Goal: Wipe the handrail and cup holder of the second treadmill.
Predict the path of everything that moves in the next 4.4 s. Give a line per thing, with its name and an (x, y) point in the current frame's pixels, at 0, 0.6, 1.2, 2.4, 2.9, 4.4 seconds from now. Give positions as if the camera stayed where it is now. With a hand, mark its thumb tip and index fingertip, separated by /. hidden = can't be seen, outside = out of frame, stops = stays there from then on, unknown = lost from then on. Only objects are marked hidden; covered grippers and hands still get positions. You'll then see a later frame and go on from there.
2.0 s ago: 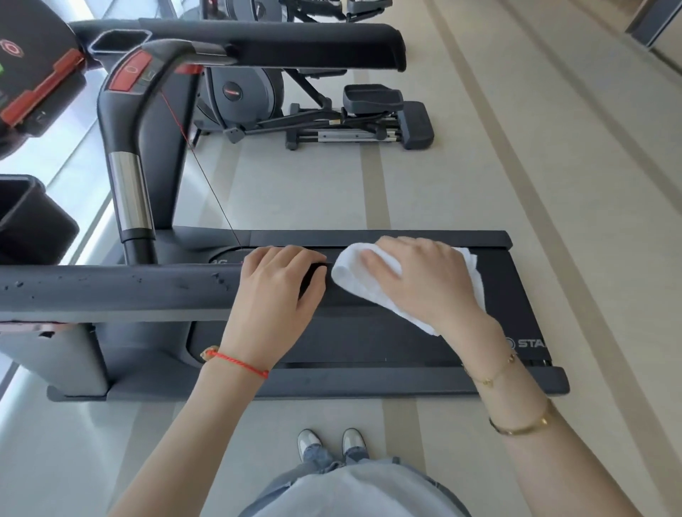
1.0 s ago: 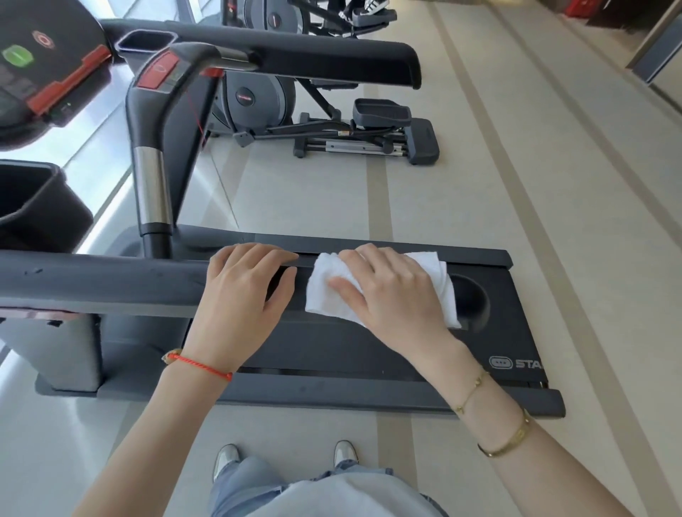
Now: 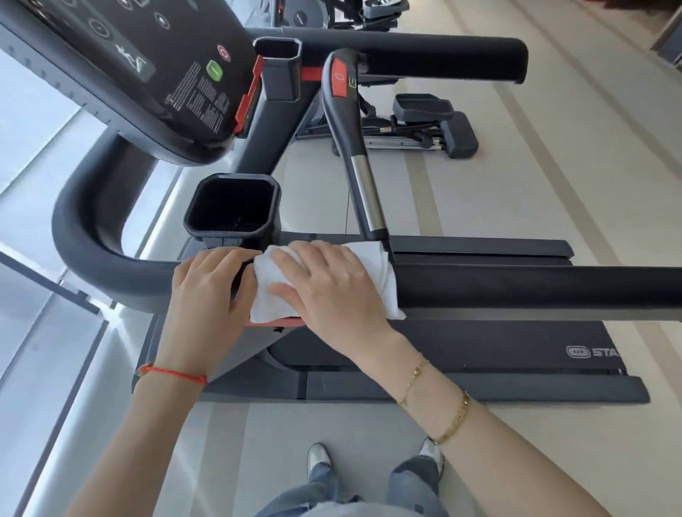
white cleaning cloth: (324, 282) (345, 280) (302, 213) (263, 199) (273, 217) (272, 207)
left hand: (246, 268)/(255, 261) (222, 263)/(230, 255) (198, 225)/(201, 220) (200, 201)/(194, 178) stops
right hand: (276, 277)/(286, 250) (307, 258)/(326, 259) (293, 180)/(299, 177) (242, 178)/(237, 166) (260, 192)/(272, 170) (252, 181)/(255, 168)

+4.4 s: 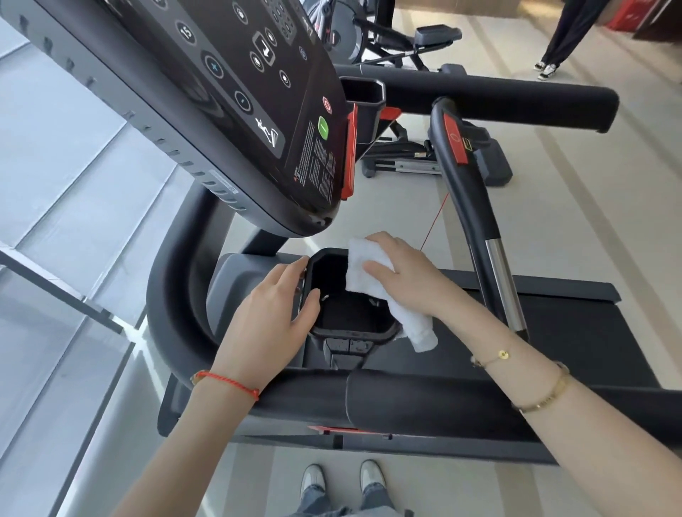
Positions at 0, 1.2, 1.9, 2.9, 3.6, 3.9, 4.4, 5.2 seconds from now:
white cleaning cloth: (384, 288) (357, 278) (384, 323) (378, 315) (365, 274) (371, 279) (369, 277) (382, 294)
left hand: (316, 289)/(305, 253) (317, 288)/(308, 250) (306, 279)/(307, 253) (312, 287)/(307, 250) stops
right hand: (365, 260)/(362, 240) (337, 257)/(322, 237) (345, 337)/(334, 316) (381, 313)/(394, 266) (347, 259)/(336, 233) (357, 264)/(342, 236) (348, 262)/(336, 239) (369, 275)/(370, 240)

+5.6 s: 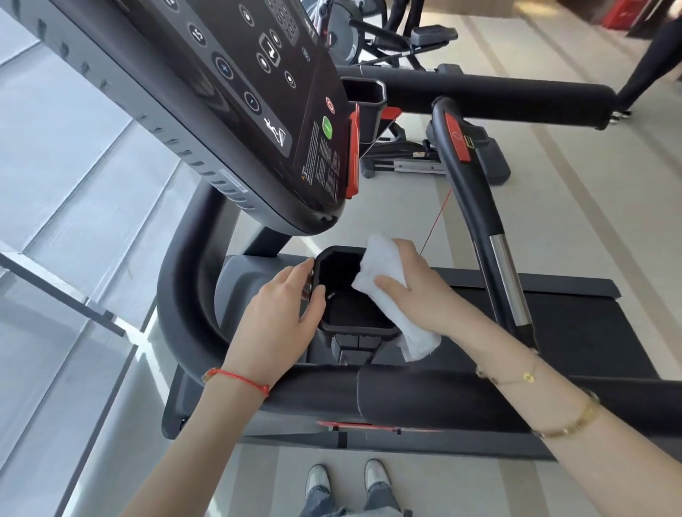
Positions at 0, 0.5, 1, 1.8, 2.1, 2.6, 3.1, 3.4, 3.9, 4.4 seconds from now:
white cleaning cloth: (390, 293) (367, 268) (366, 270) (390, 299) (388, 291) (376, 275) (380, 282) (366, 272) (388, 291) (387, 295)
right hand: (377, 273)/(386, 244) (344, 258)/(334, 242) (346, 258)/(337, 239) (377, 285)/(392, 252) (374, 271)/(386, 243) (355, 259)/(347, 239) (364, 265)/(357, 239) (349, 257)/(340, 236) (375, 267)/(381, 239) (377, 277)/(388, 239)

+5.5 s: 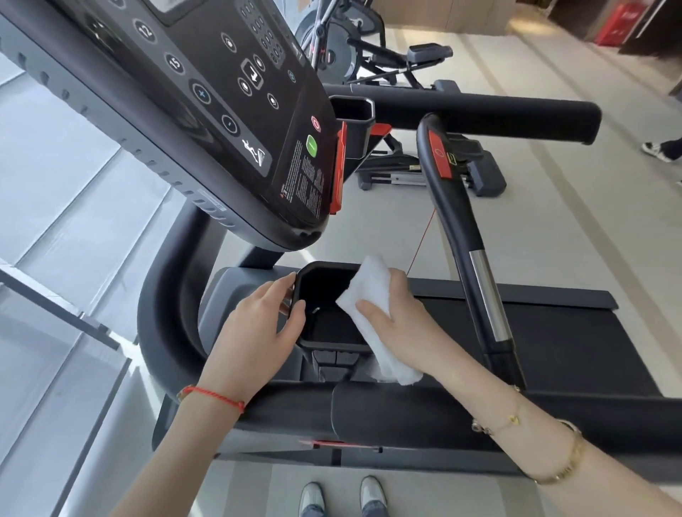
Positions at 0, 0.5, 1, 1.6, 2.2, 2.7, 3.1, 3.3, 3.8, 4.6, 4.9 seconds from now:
white cleaning cloth: (375, 316) (361, 342) (366, 334) (362, 323) (359, 290) (363, 291) (367, 295) (348, 285) (350, 288) (369, 304) (364, 301)
left hand: (301, 303)/(299, 273) (289, 293)/(302, 276) (294, 298)/(303, 274) (299, 302)/(299, 271) stops
right hand: (358, 297)/(376, 273) (335, 364)/(327, 326) (340, 359)/(360, 348) (358, 308)/(376, 260) (337, 272)/(334, 251) (341, 277)/(335, 254) (350, 282)/(344, 254) (329, 274)/(318, 253) (335, 277)/(323, 250) (355, 292)/(364, 251) (350, 289)/(355, 250)

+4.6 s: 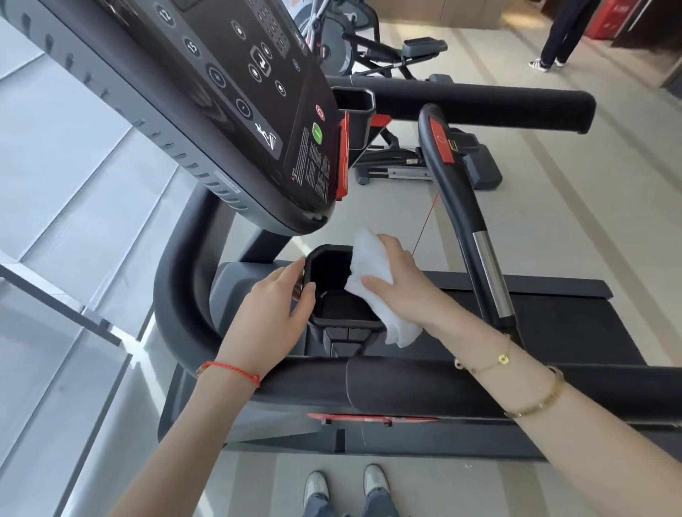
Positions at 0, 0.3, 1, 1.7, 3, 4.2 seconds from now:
white cleaning cloth: (377, 286) (372, 283) (360, 272) (376, 293) (381, 316) (421, 372)
left hand: (311, 282)/(313, 264) (311, 282)/(309, 254) (311, 281)/(308, 251) (312, 283)/(307, 253) (308, 281)/(307, 255) (336, 348)/(348, 325)
right hand: (363, 273)/(371, 234) (358, 270)/(362, 233) (346, 261)/(331, 235) (363, 279)/(379, 238) (357, 334)/(363, 325) (385, 373)/(389, 366)

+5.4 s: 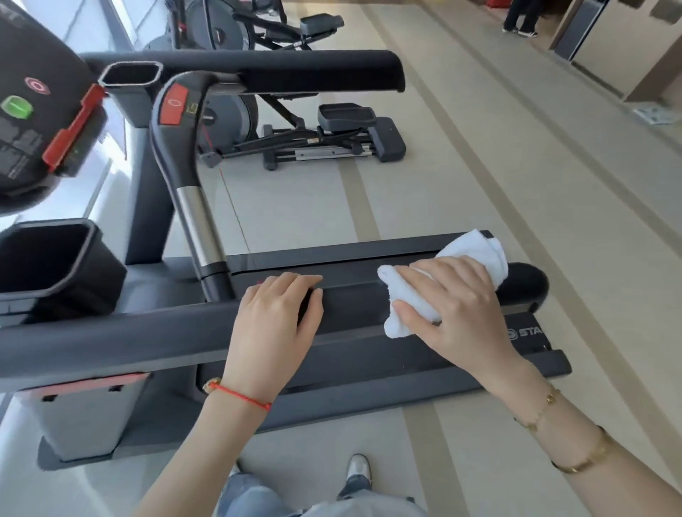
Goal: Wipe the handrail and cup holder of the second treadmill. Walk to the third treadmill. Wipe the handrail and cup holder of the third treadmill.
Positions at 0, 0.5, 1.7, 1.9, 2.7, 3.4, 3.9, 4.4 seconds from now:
white cleaning cloth: (439, 282) (504, 278) outside outside outside hidden hidden hidden
left hand: (312, 295)/(318, 283) (402, 280)/(407, 272) (601, 381)/(623, 382) (678, 440)/outside outside unknown
right hand: (404, 291)/(403, 273) (477, 279)/(476, 261) outside outside unknown

